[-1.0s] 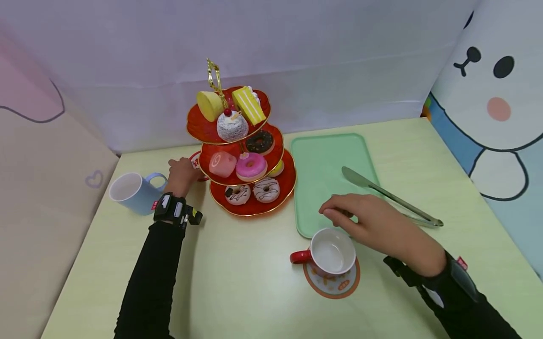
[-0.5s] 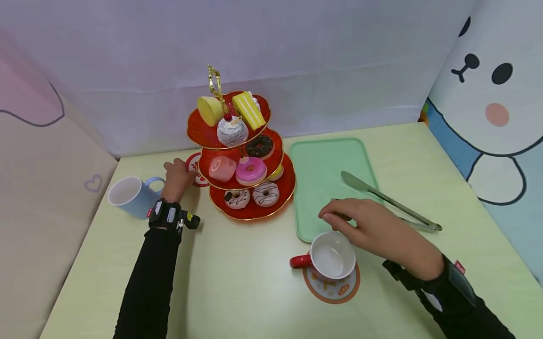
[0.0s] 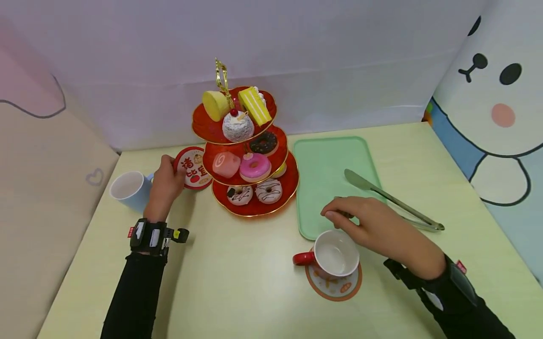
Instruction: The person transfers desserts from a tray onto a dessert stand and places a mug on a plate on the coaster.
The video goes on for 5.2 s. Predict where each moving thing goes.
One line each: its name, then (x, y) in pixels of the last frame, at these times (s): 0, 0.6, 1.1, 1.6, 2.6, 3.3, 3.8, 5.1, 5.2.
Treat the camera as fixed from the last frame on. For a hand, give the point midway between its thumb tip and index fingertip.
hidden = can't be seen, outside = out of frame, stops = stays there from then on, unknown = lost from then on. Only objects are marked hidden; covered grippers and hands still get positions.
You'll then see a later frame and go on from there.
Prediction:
red-rimmed round coaster with Chinese characters: (194, 169) (187, 191) (197, 224) (220, 244) (255, 279) stops
light blue mug: (134, 192) (134, 192) (134, 192) (134, 192) (134, 192) (134, 192) (134, 192) (147, 187) (148, 188)
left hand: (180, 166) (173, 185) (182, 217) (208, 237) (240, 268) (223, 239) (182, 188) (166, 200) (158, 202)
right hand: (324, 221) (332, 220) (324, 260) (296, 322) (278, 292) stops

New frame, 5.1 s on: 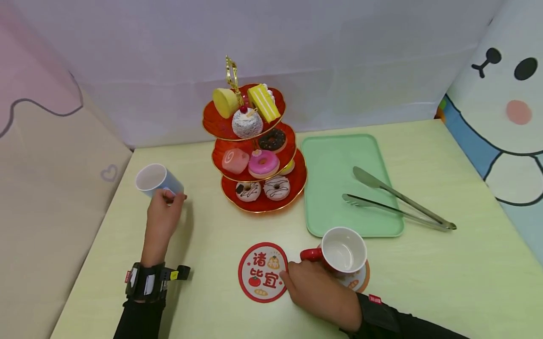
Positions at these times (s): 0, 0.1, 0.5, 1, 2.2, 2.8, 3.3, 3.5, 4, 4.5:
light blue mug: (160, 183) (160, 184) (156, 187) (174, 191) (236, 243) (257, 254) stops
left hand: (177, 196) (170, 198) (153, 198) (161, 202) (203, 252) (225, 258) (230, 257) (230, 257) (228, 259) (226, 260)

